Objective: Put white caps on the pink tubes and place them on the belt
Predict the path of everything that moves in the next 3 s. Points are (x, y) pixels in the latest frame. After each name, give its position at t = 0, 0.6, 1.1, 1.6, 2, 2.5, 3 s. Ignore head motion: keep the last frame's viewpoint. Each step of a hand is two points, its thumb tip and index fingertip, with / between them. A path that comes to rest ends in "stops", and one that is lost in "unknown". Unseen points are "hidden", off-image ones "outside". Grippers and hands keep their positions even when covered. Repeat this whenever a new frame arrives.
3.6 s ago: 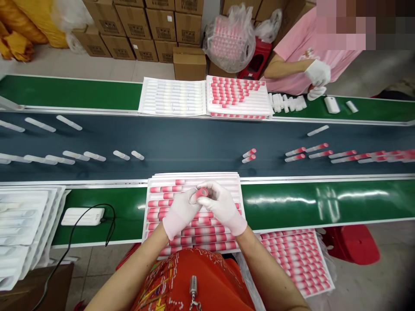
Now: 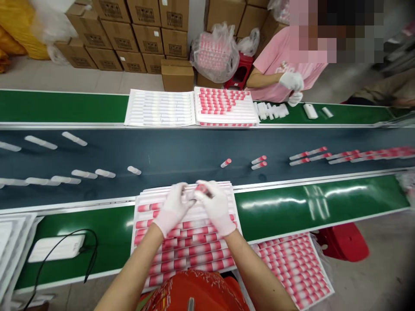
white tube: (191, 194) (233, 174) stops
pink gradient cap: (202, 188) (239, 171) stops
white tube: (134, 170) (142, 163) (135, 179) (175, 212) (187, 223) (184, 213) (213, 168)
pink gradient cap: hidden hidden (213, 217) (213, 209) (201, 206) (193, 205) (218, 164)
right hand: (204, 187)/(202, 183) (221, 194)/(221, 187) (211, 219)/(205, 211) (210, 213)/(204, 204) (202, 213)/(192, 196) (183, 217)/(182, 209) (215, 165)/(215, 162)

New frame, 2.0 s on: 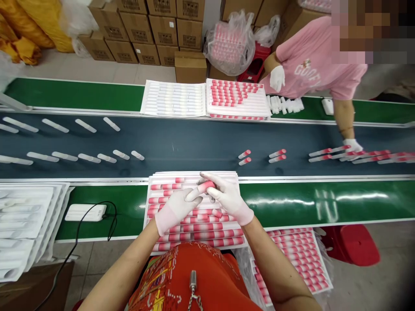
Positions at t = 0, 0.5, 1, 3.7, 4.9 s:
white tube: (194, 194) (192, 186) (220, 156) (242, 151) (242, 151)
pink gradient cap: (206, 186) (198, 183) (224, 153) (248, 148) (248, 148)
white tube: (137, 155) (137, 155) (137, 155) (201, 194) (247, 158)
pink gradient cap: hidden hidden hidden (209, 191) (253, 156)
left hand: (199, 199)/(194, 205) (196, 189)/(198, 190) (150, 156)/(134, 147) (207, 195)/(205, 201) unknown
right hand: (207, 190)/(199, 175) (191, 191)/(190, 185) (222, 155)/(222, 152) (201, 196)/(199, 185) (226, 211)/(222, 203)

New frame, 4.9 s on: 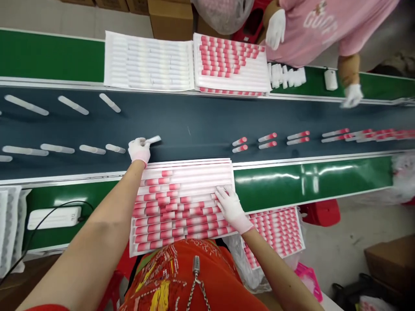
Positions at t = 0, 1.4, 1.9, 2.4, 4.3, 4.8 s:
white tube: hidden hidden (218, 137) (253, 139) stops
pink gradient cap: (215, 196) (209, 173) (222, 136) (242, 136) stops
white tube: (115, 149) (115, 149) (130, 146) (140, 144) hidden (253, 144)
pink gradient cap: hidden hidden hidden (223, 203) hidden (263, 140)
white tube: (92, 149) (92, 149) (92, 149) (92, 149) (92, 149) (134, 144)
right hand: (219, 201)/(214, 192) (202, 167)/(198, 162) (217, 137)/(223, 131) (224, 200)/(218, 193) unknown

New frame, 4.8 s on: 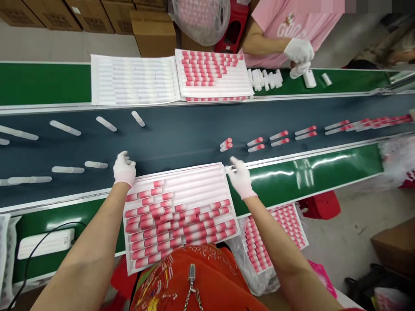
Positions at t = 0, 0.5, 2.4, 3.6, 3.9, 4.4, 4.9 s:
white tube: (126, 159) (130, 159) (173, 192) (200, 164) stops
pink gradient cap: hidden (224, 210) (179, 188) (205, 157) stops
white tube: (96, 164) (96, 164) (96, 164) (158, 190) (166, 193) (171, 210) (174, 216)
pink gradient cap: hidden hidden hidden (210, 209) (202, 183) (188, 186) (189, 188)
left hand: (134, 164)/(127, 153) (135, 157)/(130, 153) (191, 193)/(190, 197) unknown
right hand: (226, 168)/(228, 159) (225, 211)/(223, 209) (180, 193)/(176, 189) (212, 210)/(208, 206) (202, 181)/(200, 180) (185, 192)/(180, 177) (185, 199)/(176, 186)

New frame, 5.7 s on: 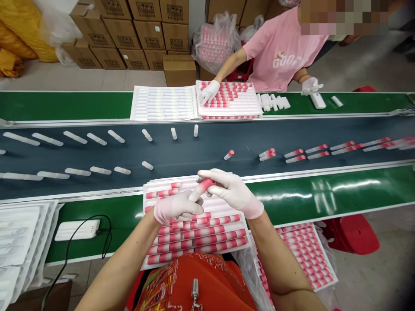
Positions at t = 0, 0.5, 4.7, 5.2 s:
white tube: (196, 194) (197, 186) (262, 158) (262, 158)
pink gradient cap: (206, 184) (211, 178) (269, 155) (269, 155)
pink gradient cap: hidden hidden (235, 217) (237, 207)
left hand: (201, 214)/(190, 207) (195, 186)/(189, 193) unknown
right hand: (209, 188)/(198, 174) (211, 179)/(206, 173) (237, 223)/(229, 216) (231, 208)/(229, 202)

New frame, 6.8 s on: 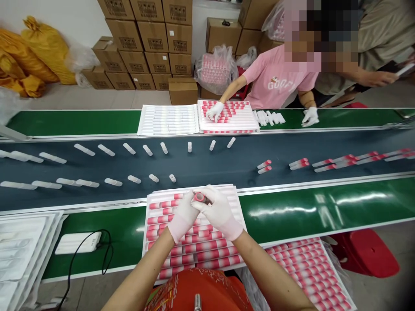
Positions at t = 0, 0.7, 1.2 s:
white tube: (195, 200) (212, 167) (212, 167)
pink gradient cap: (200, 197) (215, 163) (215, 163)
white tube: (172, 178) (172, 170) (186, 201)
left hand: (202, 199)/(201, 189) (177, 172)/(176, 172) (190, 209)/(189, 201)
right hand: (196, 199)/(193, 193) (213, 202)/(212, 192) (220, 242)/(214, 237)

